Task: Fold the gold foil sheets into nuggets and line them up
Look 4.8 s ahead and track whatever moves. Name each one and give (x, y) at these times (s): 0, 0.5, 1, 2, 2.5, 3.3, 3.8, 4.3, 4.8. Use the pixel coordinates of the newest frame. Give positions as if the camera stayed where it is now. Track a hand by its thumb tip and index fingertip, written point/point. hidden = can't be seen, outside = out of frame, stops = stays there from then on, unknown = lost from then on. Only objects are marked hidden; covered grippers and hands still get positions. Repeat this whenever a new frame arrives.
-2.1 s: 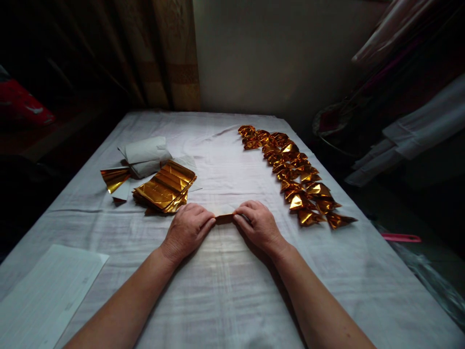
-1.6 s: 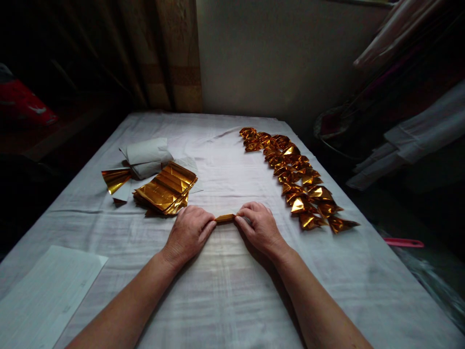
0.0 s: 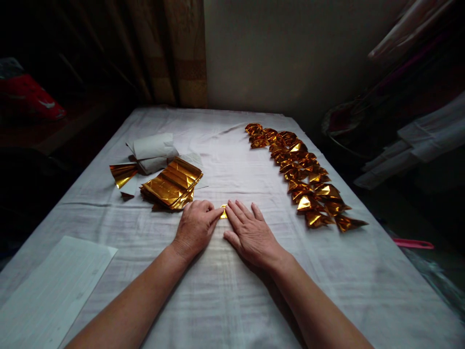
folded gold foil sheet: (224, 211) (231, 210) (228, 210) (230, 212) (234, 221) (235, 214) (233, 212) stops
left hand: (220, 216)/(224, 213) (225, 224)/(230, 211) (216, 234)/(224, 216) (225, 216)/(224, 207) (227, 217)/(226, 221) (227, 220)/(232, 219) (228, 221)/(228, 219) (226, 219)/(227, 217) (227, 220)/(226, 222)
right hand: (224, 232)/(223, 209) (232, 228)/(235, 205) (232, 228)/(235, 205) (238, 222)/(236, 208) (239, 220)/(235, 220) (256, 222)/(240, 210) (256, 225)/(239, 211) (242, 222)/(236, 220) (237, 229)/(234, 228)

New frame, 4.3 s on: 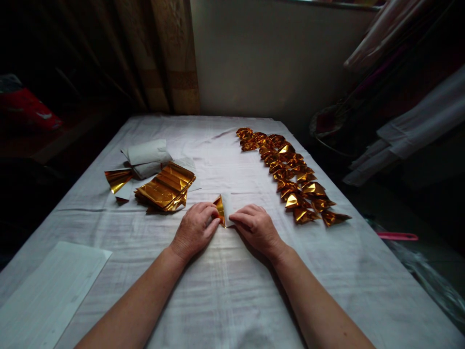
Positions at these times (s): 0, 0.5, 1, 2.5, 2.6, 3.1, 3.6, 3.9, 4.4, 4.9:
left hand: (218, 219)/(219, 217) (218, 220)/(218, 222) (221, 220)/(221, 221) (215, 222)/(219, 224) (214, 220)/(219, 223) (211, 217)/(216, 220) stops
right hand: (233, 221)/(228, 220) (229, 228)/(225, 227) (228, 220)/(229, 222) (248, 214)/(236, 202) (247, 213)/(236, 202) (234, 216)/(230, 217) (244, 217)/(233, 204) (238, 216)/(234, 199) (235, 210)/(230, 207) (232, 206)/(227, 207)

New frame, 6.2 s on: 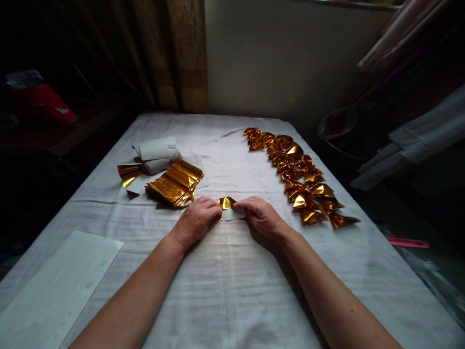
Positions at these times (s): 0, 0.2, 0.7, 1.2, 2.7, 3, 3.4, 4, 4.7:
left hand: (221, 214)/(221, 219) (219, 212)/(220, 215) (226, 216)/(222, 215) (233, 220)/(222, 214) (226, 212)/(223, 213) (229, 217)/(222, 212) stops
right hand: (246, 208)/(232, 209) (241, 215)/(232, 213) (240, 214)/(239, 217) (239, 211)/(238, 213) (241, 212)/(237, 213) (247, 216)/(241, 220) (242, 216)/(239, 217) (238, 214)/(239, 215) (241, 211)/(240, 209)

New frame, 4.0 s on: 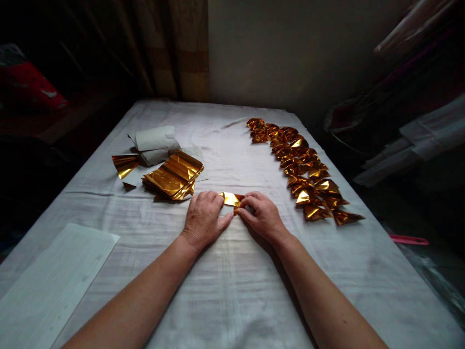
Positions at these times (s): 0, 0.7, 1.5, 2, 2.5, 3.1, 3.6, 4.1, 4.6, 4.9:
left hand: (231, 212)/(223, 207) (232, 214)/(224, 207) (224, 210)/(221, 209) (217, 210)/(221, 205) (219, 211)/(220, 206) (220, 208)/(220, 206) (217, 211)/(221, 203) (219, 206)/(220, 202) stops
right hand: (238, 208)/(239, 210) (242, 205)/(241, 204) (235, 214)/(230, 210) (232, 218)/(231, 209) (232, 215)/(231, 208) (234, 213)/(231, 203) (232, 209)/(230, 200) (230, 213)/(230, 200) (235, 210)/(229, 200) (237, 207)/(233, 206)

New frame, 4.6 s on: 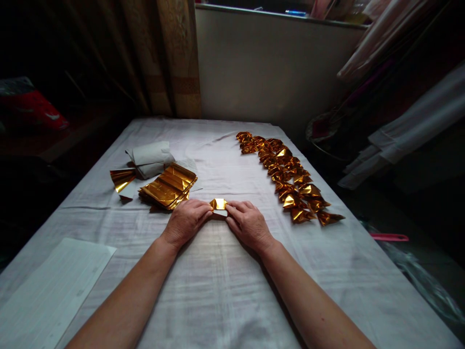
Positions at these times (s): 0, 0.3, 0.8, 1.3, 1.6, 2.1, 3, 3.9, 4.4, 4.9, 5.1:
left hand: (212, 211)/(212, 212) (212, 212)/(210, 215) (211, 208)/(206, 213) (210, 207)/(205, 212) (212, 209)/(217, 205) (221, 226)/(225, 206) (211, 231)/(211, 208) (210, 219)/(213, 206) (213, 223)/(219, 206) (213, 206)/(210, 205) (212, 204)/(210, 204)
right hand: (227, 217)/(222, 207) (230, 213)/(226, 213) (230, 207)/(231, 211) (229, 205)/(231, 209) (230, 204)/(231, 208) (231, 205)/(229, 202) (221, 222)/(220, 204) (224, 220)/(223, 202) (224, 220)/(223, 202) (225, 212)/(223, 202) (226, 205)/(223, 203)

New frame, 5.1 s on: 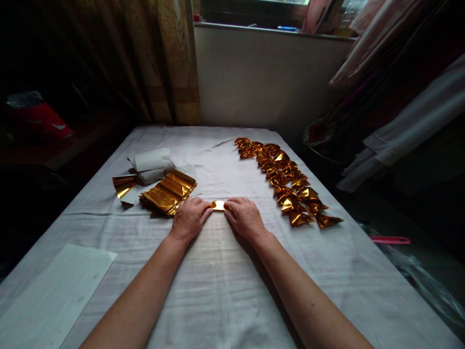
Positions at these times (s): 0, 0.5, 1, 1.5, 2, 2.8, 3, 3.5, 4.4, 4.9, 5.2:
folded gold foil sheet: (218, 206) (217, 197) (219, 197) (218, 196) (218, 195) (218, 196) (217, 196) (217, 196) (215, 195) (218, 192) (224, 184)
left hand: (212, 208)/(210, 209) (209, 193)/(208, 197) (209, 194)/(207, 201) (207, 193)/(206, 200) (207, 194)/(206, 199) (208, 197)/(208, 202) (209, 197)/(208, 203) (209, 196)/(209, 202) stops
right hand: (225, 210)/(223, 207) (226, 192)/(222, 194) (227, 190)/(224, 191) (228, 189)/(225, 195) (227, 189)/(225, 195) (226, 190)/(224, 197) (226, 190)/(223, 196) (226, 190)/(223, 197) (226, 190)/(222, 196) (229, 187)/(225, 189) (236, 183)/(234, 181)

